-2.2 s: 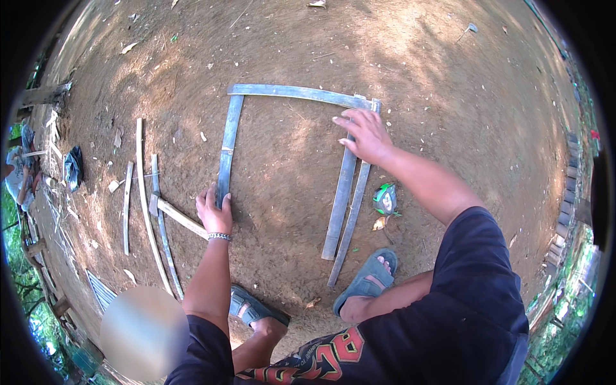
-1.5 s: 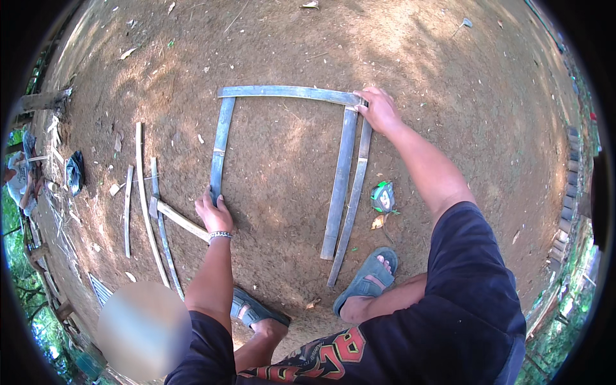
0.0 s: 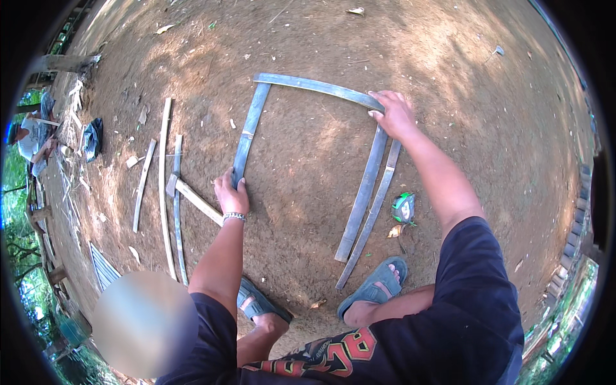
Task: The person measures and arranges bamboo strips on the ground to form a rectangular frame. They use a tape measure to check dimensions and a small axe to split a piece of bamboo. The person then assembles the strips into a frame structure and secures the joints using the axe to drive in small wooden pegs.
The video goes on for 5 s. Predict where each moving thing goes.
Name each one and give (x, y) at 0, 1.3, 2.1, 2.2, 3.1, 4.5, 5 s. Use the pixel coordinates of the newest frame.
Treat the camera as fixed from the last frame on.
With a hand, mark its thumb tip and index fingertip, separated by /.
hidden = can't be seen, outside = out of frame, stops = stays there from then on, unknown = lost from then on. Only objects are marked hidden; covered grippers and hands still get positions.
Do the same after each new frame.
small axe with wooden handle: (194, 199) (188, 194) (193, 194) (196, 188) (207, 76) (491, 155) (279, 57)
black plastic bag: (92, 140) (92, 140) (92, 140) (92, 140) (92, 140) (92, 140) (117, 175)
wide blue-grey bamboo strip with a node: (246, 140) (242, 153) stops
left hand: (242, 182)/(230, 170) (210, 195)/(192, 200) (212, 186)/(209, 188) (227, 179)/(225, 176) (146, 207)/(148, 203) (105, 157)/(106, 155) (116, 178)/(118, 178)
right hand: (376, 112)/(373, 95) (399, 142)/(386, 120) (323, 199)/(322, 166) (264, 198)/(270, 163) (209, 86)/(218, 79) (476, 168)/(484, 149) (281, 71)/(283, 61)

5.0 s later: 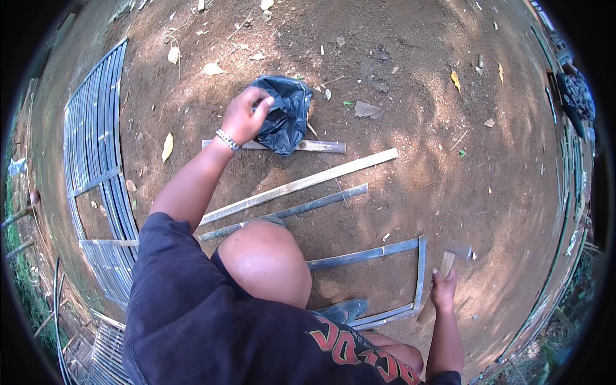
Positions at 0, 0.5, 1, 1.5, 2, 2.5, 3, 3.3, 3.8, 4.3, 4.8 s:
small axe with wooden handle: (443, 275) (416, 280) (408, 282) (400, 285) (395, 289) (390, 290) (396, 294) (430, 274) (423, 247) (425, 245) (424, 241)
black plastic bag: (282, 114) (276, 110) (276, 111) (277, 110) (271, 98) (262, 93) (257, 91) (284, 110) stops
wide blue-grey bamboo strip with a node: (366, 255) (366, 255) (366, 255) (366, 255) (366, 255) (366, 255) (366, 255) (366, 255) (366, 255) (362, 243) (363, 246)
left hand: (274, 110)/(272, 108) (252, 94)/(253, 80) (273, 119)/(261, 110) (290, 127)/(286, 128) (247, 93)/(249, 93) (252, 95)/(247, 95) (239, 90)/(234, 88) (256, 104)/(256, 99) (355, 245)/(356, 240) (336, 257)/(335, 243) (338, 261)/(333, 251)
right hand: (433, 272)/(439, 267) (406, 281)/(412, 272) (398, 283)/(403, 276) (391, 285)/(395, 279) (386, 289)/(392, 281) (382, 295)/(388, 286) (390, 297)/(396, 289) (421, 274)/(428, 269) (415, 250)/(422, 245) (416, 249)/(423, 243) (416, 246)/(422, 239)

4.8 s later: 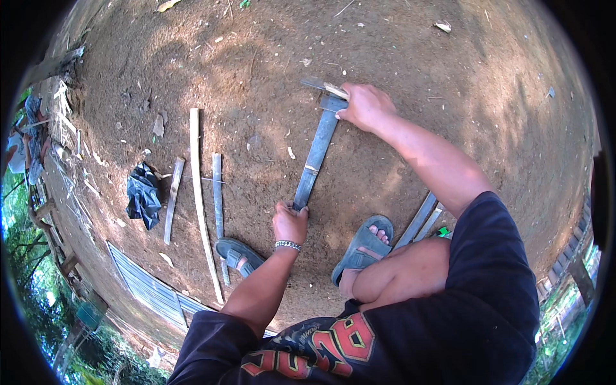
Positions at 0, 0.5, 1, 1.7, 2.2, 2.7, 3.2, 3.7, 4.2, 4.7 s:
small axe with wooden handle: (348, 96) (348, 95) (346, 93) (348, 96) (346, 94) (346, 93) (345, 94) (346, 95) (354, 91) (391, 96)
left hand: (305, 210)/(291, 207) (306, 209)/(292, 208) (307, 209)/(293, 207) (308, 209)/(295, 208) (307, 209)/(294, 208) (307, 209)/(294, 208) (306, 209)/(293, 207) (305, 208)/(290, 207) (305, 205)/(288, 201) (305, 184)/(300, 181)
right hand: (342, 114)/(347, 97) (342, 114)/(350, 97) (339, 114)/(347, 91) (339, 114)/(348, 90) (337, 114)/(344, 86) (338, 114)/(343, 84) (338, 113)/(341, 86) (337, 113)/(342, 89) (343, 106)/(347, 84) (384, 108)/(391, 95)

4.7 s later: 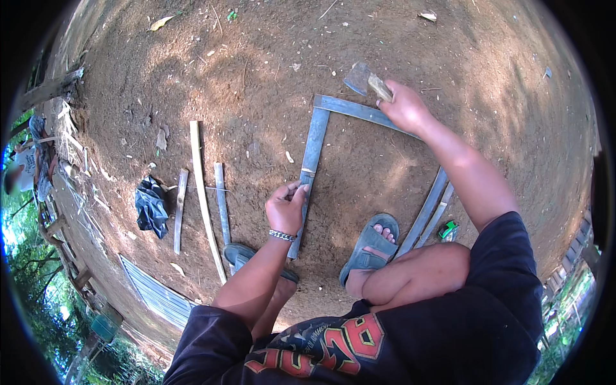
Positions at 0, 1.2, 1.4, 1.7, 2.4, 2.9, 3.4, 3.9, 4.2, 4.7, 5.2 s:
small axe with wooden handle: (383, 91) (390, 101) (389, 102) (390, 105) (390, 107) (390, 107) (392, 106) (373, 141) (360, 129) stops
smooth blue-grey bamboo strip: (377, 116) (386, 120) (386, 120) (388, 121) stops
left hand: (305, 187)/(301, 184) (308, 164)/(308, 158) (316, 152)/(314, 147) (322, 141)/(319, 138) (326, 108)/(323, 106) stops
right hand: (377, 104)/(384, 91) (378, 117)/(393, 96) (378, 118)/(392, 100) (378, 119)/(394, 103) (378, 118)/(395, 107) (377, 119)/(394, 108) (380, 118)/(398, 106) (359, 151)/(369, 134) (357, 146)/(367, 121) (363, 149)/(366, 122) (360, 150)/(362, 123)

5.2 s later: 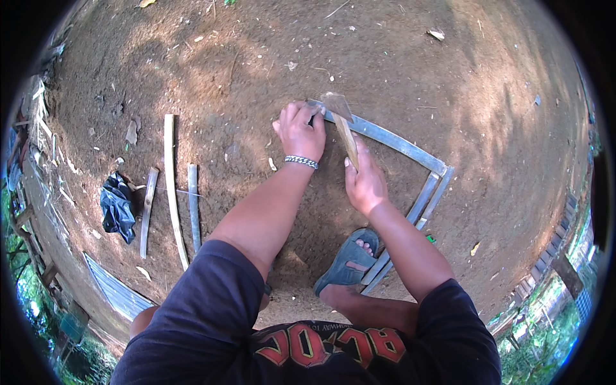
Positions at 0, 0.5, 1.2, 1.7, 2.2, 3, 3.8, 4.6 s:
small axe with wooden handle: (349, 142) (361, 107) (354, 100) (333, 152) (332, 150) (332, 146) stops
left hand: (318, 114)/(317, 112) (320, 113)/(317, 112) (312, 113)/(313, 102) (312, 113)/(314, 102) (314, 111)/(315, 100) (315, 111)/(317, 97) (315, 111)/(317, 98) (314, 109)/(310, 88)
right hand: (350, 163)/(354, 134) (350, 128)/(365, 106) (344, 113)/(360, 96) (327, 176)/(345, 152) (317, 173)/(340, 150) (322, 170)/(342, 149) (327, 167)/(347, 152) (332, 171)/(345, 151)

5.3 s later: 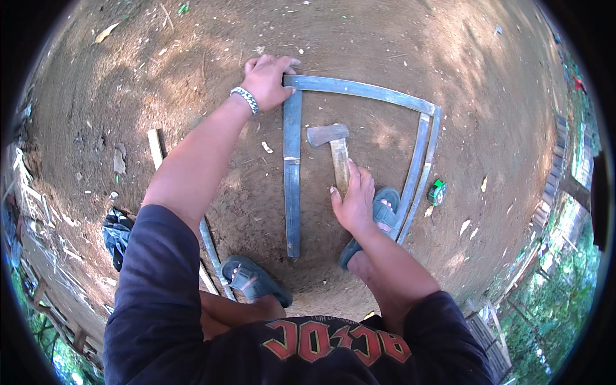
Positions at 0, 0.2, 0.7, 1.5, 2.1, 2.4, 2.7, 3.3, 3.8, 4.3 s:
green and black tape measure: (437, 192) (437, 192) (437, 192) (437, 192) (437, 192) (437, 191) (441, 188) (369, 195) (369, 207) (372, 212)
left hand: (289, 89)/(298, 64) (286, 91)/(295, 75) (280, 131)/(276, 101) (216, 229)/(208, 213) (156, 205)/(147, 200) (222, 164)/(214, 153) (280, 179)/(276, 167) (363, 195)/(354, 180) (341, 201)/(336, 200) (327, 210)/(321, 210)
right hand: (339, 191)/(352, 161) (388, 197)/(394, 166) (444, 181)/(453, 168) (422, 117)/(438, 97) (448, 192)/(465, 187) (423, 200)/(442, 190) (427, 195)/(446, 187) (364, 215)/(353, 176) (369, 222)/(351, 188) (374, 226)/(354, 197)

